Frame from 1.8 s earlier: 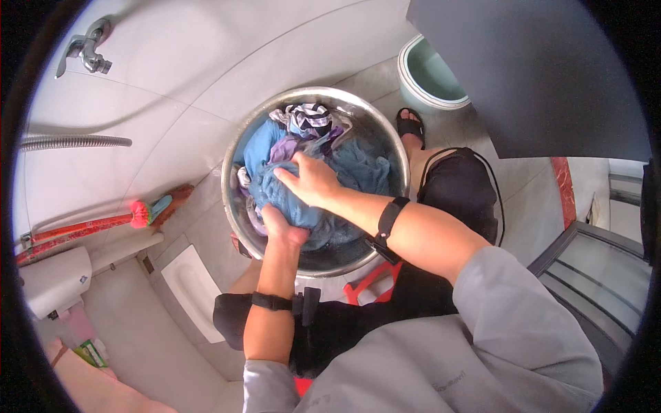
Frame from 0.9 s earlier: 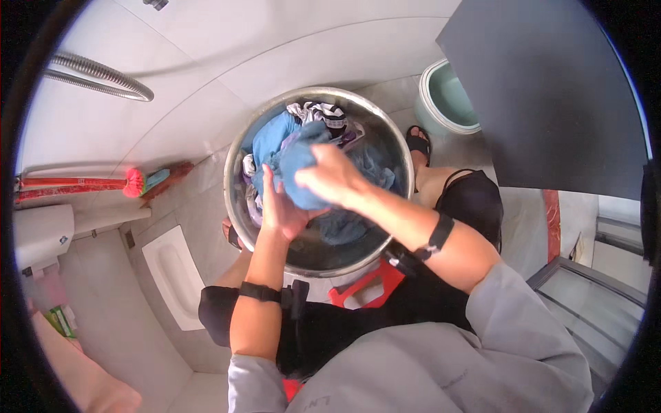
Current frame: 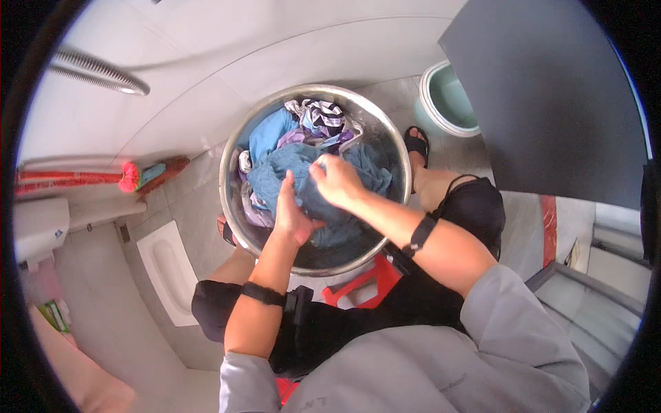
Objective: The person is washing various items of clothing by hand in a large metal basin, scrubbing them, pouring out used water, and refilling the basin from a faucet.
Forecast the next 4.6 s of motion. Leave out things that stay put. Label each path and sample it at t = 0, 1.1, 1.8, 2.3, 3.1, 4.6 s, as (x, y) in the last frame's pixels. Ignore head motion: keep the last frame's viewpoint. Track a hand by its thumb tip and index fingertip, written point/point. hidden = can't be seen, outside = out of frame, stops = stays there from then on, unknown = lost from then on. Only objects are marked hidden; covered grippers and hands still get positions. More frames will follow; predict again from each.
left hand: (290, 172)/(306, 183) (288, 172)/(306, 172) (304, 191)/(316, 187) (316, 189)/(328, 190) (308, 183)/(319, 186) (307, 185)/(314, 183)
right hand: (311, 166)/(317, 167) (297, 190)/(311, 191) (308, 170)/(317, 172) (317, 163)/(329, 166) (311, 177)/(322, 177) (296, 215)/(307, 213)

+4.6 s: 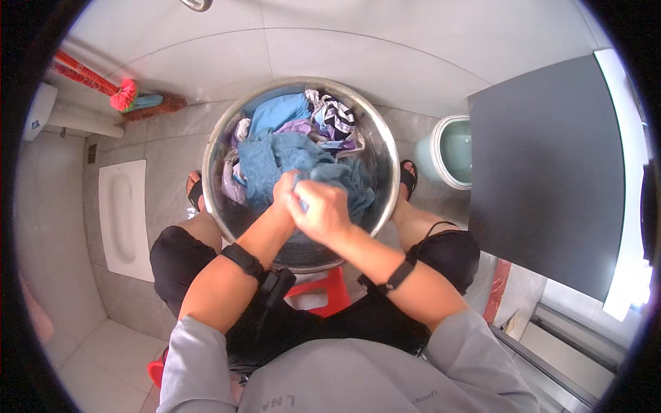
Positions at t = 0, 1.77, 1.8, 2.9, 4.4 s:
left hand: (300, 171)/(305, 172) (306, 174)/(310, 176) (304, 171)/(312, 170) (284, 155)/(301, 152) (279, 139)/(267, 132)
right hand: (288, 195)/(298, 198) (299, 188)/(312, 185) (304, 178)/(317, 177) (321, 149)/(323, 144) (332, 156)/(336, 136)

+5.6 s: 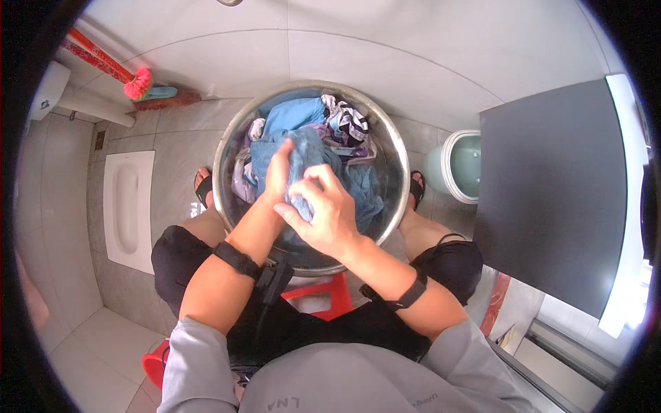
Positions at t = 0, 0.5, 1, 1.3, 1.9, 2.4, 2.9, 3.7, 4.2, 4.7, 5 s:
gray-blue garment: (309, 170) (320, 182) (318, 180) (308, 183) (320, 182) (315, 175) (312, 184) (322, 181) (309, 175) (333, 184) (312, 181)
left hand: (290, 138)/(312, 137) (310, 157)/(330, 158) (313, 165)/(331, 170) (298, 152)/(316, 159) (312, 164)/(329, 168) (300, 156)/(317, 158) (303, 153)/(320, 158) (313, 174)/(322, 172) (291, 139)/(305, 142) (328, 163)/(337, 161) (315, 150)/(330, 162)
right hand: (287, 200)/(300, 185) (335, 146)/(342, 153) (336, 150)/(345, 158) (314, 161)/(326, 167) (335, 153)/(342, 158) (285, 204)/(307, 206) (325, 152)/(330, 158) (337, 144)/(343, 146) (286, 210)/(303, 198) (364, 136)/(367, 144) (322, 160)/(333, 145)

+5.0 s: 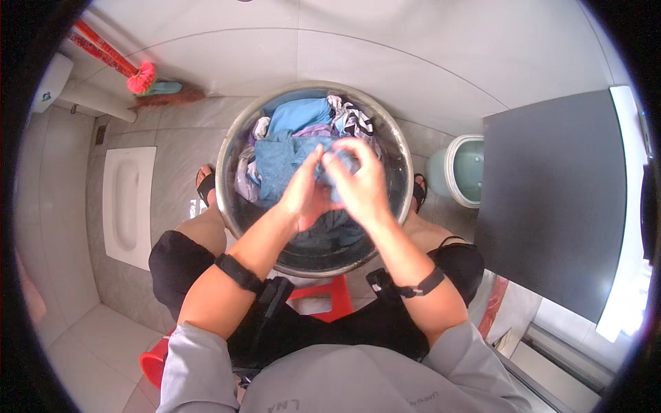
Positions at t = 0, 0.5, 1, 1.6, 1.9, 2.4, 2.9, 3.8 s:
left hand: (319, 149)/(332, 162) (319, 148)/(331, 160) (311, 142)/(328, 141) (329, 153)/(328, 164) (327, 165)/(342, 165) (302, 143)/(315, 154) (320, 167)/(330, 163) (322, 177)/(333, 177)
right hand: (326, 160)/(338, 145) (289, 221)/(310, 227) (346, 145)/(352, 147) (292, 210)/(311, 210) (336, 158)/(344, 169) (285, 210)/(301, 194) (338, 145)/(343, 144) (332, 174)/(339, 178)

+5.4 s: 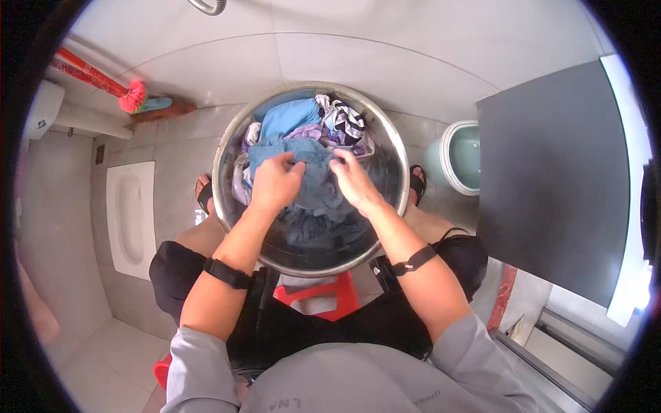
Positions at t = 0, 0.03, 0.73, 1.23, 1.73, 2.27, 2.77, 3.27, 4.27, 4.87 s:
gray-blue garment: (314, 186) (311, 188) (308, 183) (314, 187) (316, 187) (308, 190) (314, 190) (308, 186) (308, 189) (313, 200)
left hand: (294, 165)/(289, 162) (291, 166)/(287, 160) (299, 161)/(320, 169) (303, 160)/(316, 166) (303, 176)/(316, 194) (293, 170)/(300, 161) (317, 182)/(312, 175) (299, 182)/(312, 185) (291, 183)/(298, 178) (290, 172)/(289, 172)
right hand: (325, 166)/(337, 151) (319, 170)/(332, 152) (290, 182)/(302, 177) (322, 151)/(333, 146) (281, 229)/(291, 219) (319, 157)/(328, 152) (320, 169)/(326, 166) (289, 199)/(309, 207) (295, 193)/(312, 197) (315, 184)/(324, 176)

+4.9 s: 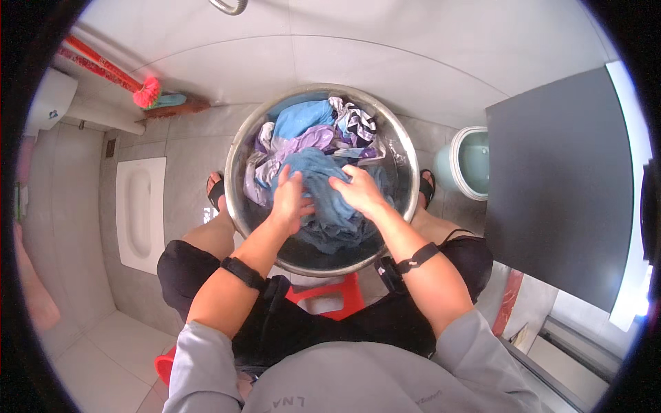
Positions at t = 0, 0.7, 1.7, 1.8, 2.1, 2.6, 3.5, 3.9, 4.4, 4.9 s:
gray-blue garment: (323, 198) (328, 196) (338, 202) (340, 204) (328, 201) (333, 202) (328, 218) (329, 220) (333, 217) (327, 217)
left hand: (302, 170)/(300, 171) (317, 184)/(317, 161) (323, 173)/(335, 174) (330, 177)/(342, 174) (351, 208)/(351, 189) (321, 194)/(324, 201) (313, 253)/(308, 206) (313, 235)/(300, 208) (311, 220)/(315, 201) (336, 250)/(353, 247)
right hand: (327, 182)/(335, 175) (342, 165)/(346, 168) (346, 171)/(343, 180) (360, 164)/(353, 174) (339, 182)/(337, 181) (299, 225)/(308, 217) (327, 241)/(337, 203) (330, 228)/(339, 198) (337, 216)/(347, 199) (336, 221)/(337, 193)

